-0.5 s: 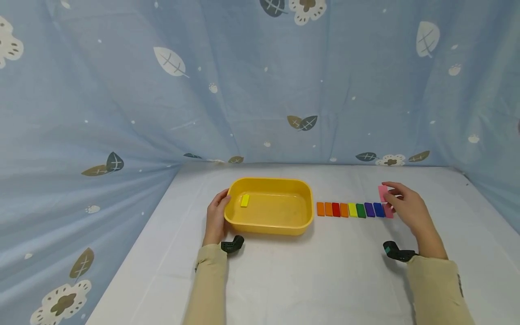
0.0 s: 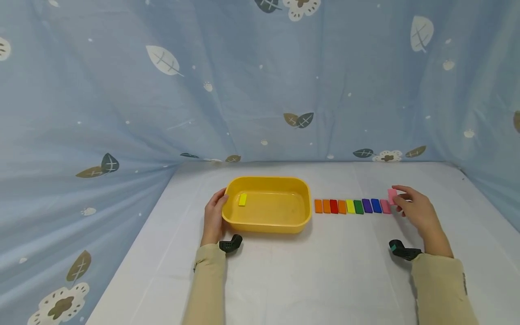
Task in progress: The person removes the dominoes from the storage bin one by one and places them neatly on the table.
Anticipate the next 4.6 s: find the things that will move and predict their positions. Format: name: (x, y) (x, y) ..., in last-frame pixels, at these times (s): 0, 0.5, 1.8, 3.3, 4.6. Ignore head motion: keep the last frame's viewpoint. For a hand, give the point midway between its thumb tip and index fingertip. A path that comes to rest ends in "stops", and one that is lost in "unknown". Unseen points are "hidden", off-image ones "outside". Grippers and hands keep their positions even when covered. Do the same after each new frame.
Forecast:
pink domino: (392, 196) (397, 208) hidden (396, 208) (396, 208)
right hand: (395, 191) (400, 203) (386, 191) (245, 205) (239, 207)

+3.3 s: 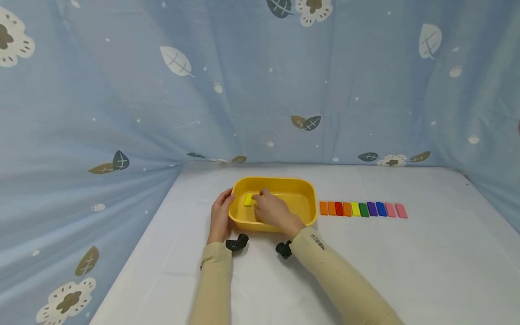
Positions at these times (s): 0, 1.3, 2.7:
yellow domino: (248, 200) (247, 204) (401, 195)
right hand: (252, 205) (246, 206) (402, 198)

